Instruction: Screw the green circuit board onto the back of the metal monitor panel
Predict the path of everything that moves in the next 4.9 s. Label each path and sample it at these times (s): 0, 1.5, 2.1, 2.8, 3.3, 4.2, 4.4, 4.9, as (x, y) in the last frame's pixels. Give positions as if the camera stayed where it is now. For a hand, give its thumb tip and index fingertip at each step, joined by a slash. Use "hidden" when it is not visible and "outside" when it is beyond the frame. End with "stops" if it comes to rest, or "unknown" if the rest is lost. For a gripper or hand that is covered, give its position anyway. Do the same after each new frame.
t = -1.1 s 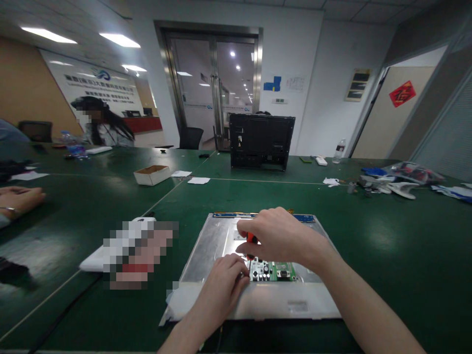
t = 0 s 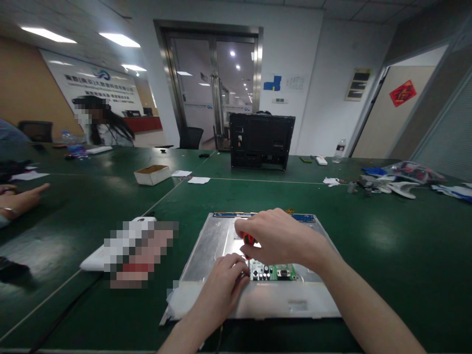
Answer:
orange and black screwdriver: (249, 243) (249, 243) (255, 232) (290, 220) (307, 247) (280, 239) (282, 236) (272, 207)
metal monitor panel with green circuit board: (264, 265) (264, 265) (264, 265) (264, 265) (263, 264) (244, 256) stops
left hand: (242, 277)/(249, 280) (243, 277)/(248, 281) (243, 277)/(249, 281) (244, 272)/(244, 255) (241, 273)/(237, 250) (223, 245)/(221, 238) (235, 232)/(232, 228) (243, 228)/(242, 229)
right hand: (246, 248)/(246, 241) (246, 246)/(246, 240) (245, 241)/(251, 233) (289, 225)/(294, 220) (315, 252)/(307, 251) (289, 243)/(281, 243) (288, 239)/(281, 240) (276, 208)/(273, 213)

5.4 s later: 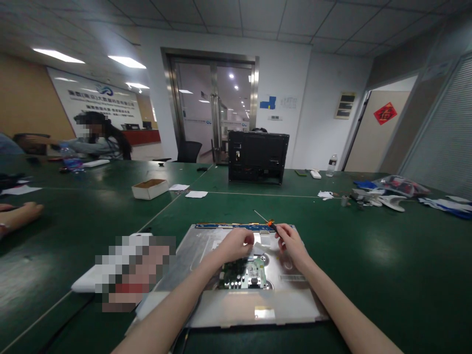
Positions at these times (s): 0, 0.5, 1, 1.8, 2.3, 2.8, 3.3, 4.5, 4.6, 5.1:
orange and black screwdriver: (271, 224) (270, 225) (276, 221) (281, 217) (281, 218) (280, 223) (271, 228) (266, 231) stops
small screw: (252, 246) (263, 257) (263, 255) (263, 257) (264, 258) (263, 258) (263, 258) hidden hidden hidden
left hand: (248, 247)/(251, 248) (261, 259)/(262, 260) stops
right hand: (276, 226)/(272, 230) (275, 226)/(272, 230) (279, 223)/(284, 225) (290, 207)/(290, 216) (289, 210)/(290, 218) (285, 208)/(282, 212) (268, 222)/(269, 209) (266, 233)/(259, 213) (265, 234)/(258, 215) (264, 232)/(260, 210)

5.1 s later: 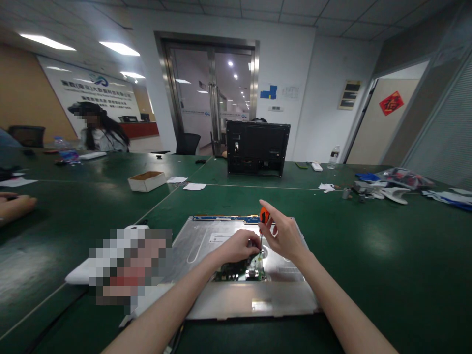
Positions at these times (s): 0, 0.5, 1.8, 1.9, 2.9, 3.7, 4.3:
right hand: (262, 225)/(258, 202) (259, 224)/(258, 205) (250, 209)/(263, 211) (254, 213)/(263, 213) (257, 219)/(263, 218) (264, 224)/(263, 220) (266, 224)/(261, 219)

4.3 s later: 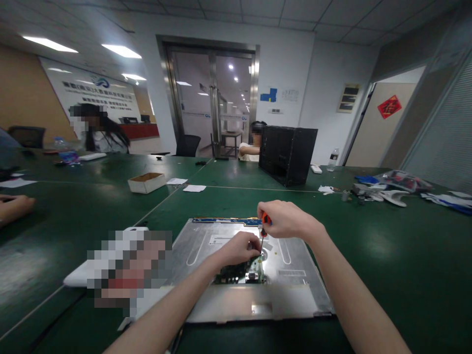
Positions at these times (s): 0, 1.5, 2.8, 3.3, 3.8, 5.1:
right hand: (266, 226)/(261, 221) (256, 221)/(266, 220) (261, 224)/(265, 218) (255, 223)/(263, 220) stops

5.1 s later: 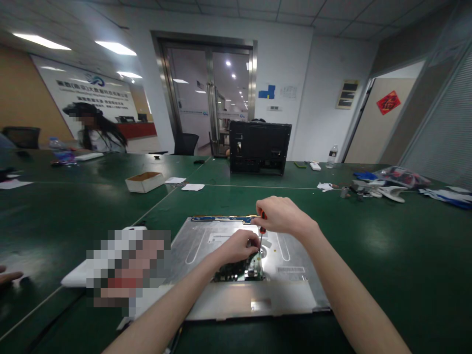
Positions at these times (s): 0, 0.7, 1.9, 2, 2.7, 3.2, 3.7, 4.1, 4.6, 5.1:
right hand: (254, 220)/(263, 219) (254, 220)/(262, 216) (259, 224)/(260, 220) (264, 223)/(259, 220) (254, 219)/(261, 216) (261, 221)/(260, 216) (259, 221)/(263, 217) (260, 219)/(262, 215) (261, 221)/(261, 217) (256, 218)/(261, 219)

